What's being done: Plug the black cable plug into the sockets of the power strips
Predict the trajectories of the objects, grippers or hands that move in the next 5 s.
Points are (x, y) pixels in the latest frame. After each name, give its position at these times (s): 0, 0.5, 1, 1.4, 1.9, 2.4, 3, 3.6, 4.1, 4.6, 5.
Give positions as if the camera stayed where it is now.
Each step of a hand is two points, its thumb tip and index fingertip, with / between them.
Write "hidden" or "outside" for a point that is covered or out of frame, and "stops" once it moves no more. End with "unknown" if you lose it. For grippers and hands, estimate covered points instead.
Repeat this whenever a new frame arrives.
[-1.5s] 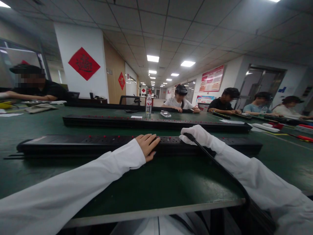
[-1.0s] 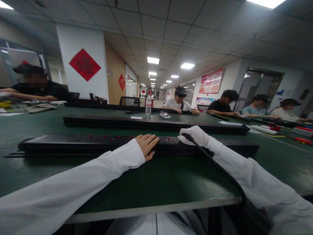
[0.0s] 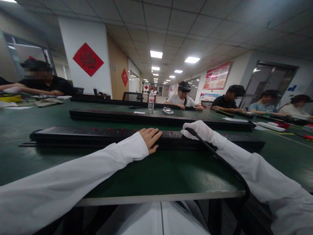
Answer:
black cable with plug: (192, 132) (192, 132) (192, 132) (192, 132) (191, 132) (191, 131) (192, 131) (194, 120) (177, 128) (179, 130) (179, 132)
right hand: (183, 130)/(186, 131) (184, 131)/(187, 132) (184, 131)/(187, 132) (184, 130)/(187, 132) (184, 129)/(187, 132) (182, 132)/(187, 132) (184, 130)/(186, 132) (185, 117)/(185, 118) (169, 128)/(172, 128) (170, 131)/(174, 130) (171, 132)/(175, 130)

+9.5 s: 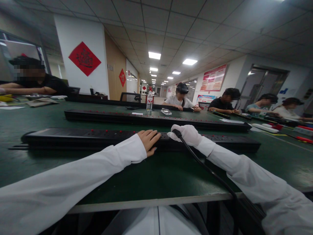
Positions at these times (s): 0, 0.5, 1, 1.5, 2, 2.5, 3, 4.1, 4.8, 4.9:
black cable with plug: (178, 134) (178, 134) (178, 134) (178, 134) (178, 134) (178, 134) (178, 134) (178, 134) (189, 134) (189, 133)
long black power strip: (143, 140) (143, 140) (143, 140) (143, 139) (143, 139) (143, 139) (143, 139) (144, 140) (155, 141) (155, 140)
right hand: (170, 134)/(174, 132) (170, 134)/(174, 132) (170, 134)/(174, 132) (170, 134)/(174, 132) (170, 134)/(174, 132) (170, 134)/(174, 132) (170, 134)/(174, 132) (171, 133)/(175, 133) (181, 131)/(185, 134) (182, 131)/(185, 134)

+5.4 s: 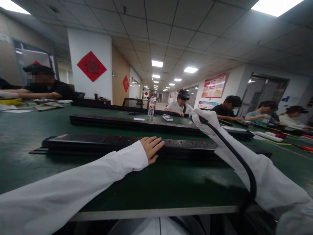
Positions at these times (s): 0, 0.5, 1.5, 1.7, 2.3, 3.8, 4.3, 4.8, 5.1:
black cable with plug: (203, 120) (178, 139) stops
left hand: (155, 155)/(163, 142) (155, 155)/(164, 142) (155, 147)/(155, 137) (156, 147)/(154, 139) (155, 148)/(157, 138) (154, 152)/(157, 138) stops
right hand: (193, 112)/(193, 118) (171, 135)/(174, 138) (169, 140)/(173, 141) (169, 140)/(174, 141) stops

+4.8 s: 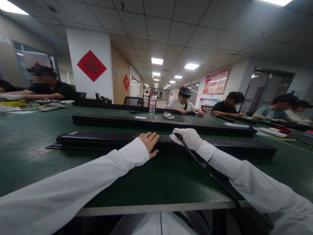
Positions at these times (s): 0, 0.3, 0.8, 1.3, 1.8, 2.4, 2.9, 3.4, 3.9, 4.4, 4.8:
black cable with plug: (179, 137) (180, 137) (180, 137) (180, 137) (180, 137) (181, 137) (190, 137) (190, 136) (191, 137) (192, 107) (177, 133)
long black power strip: (165, 144) (165, 144) (165, 143) (164, 143) (165, 143) (165, 143) (173, 144) stops
right hand: (173, 135)/(175, 136) (173, 135)/(176, 136) (172, 135)/(175, 136) (172, 136)/(176, 136) (172, 135)/(176, 136) (173, 136)/(177, 136) (183, 135)/(187, 138) (182, 135)/(186, 137) (184, 132)/(188, 135) (183, 106)/(184, 108) (171, 128)/(174, 131)

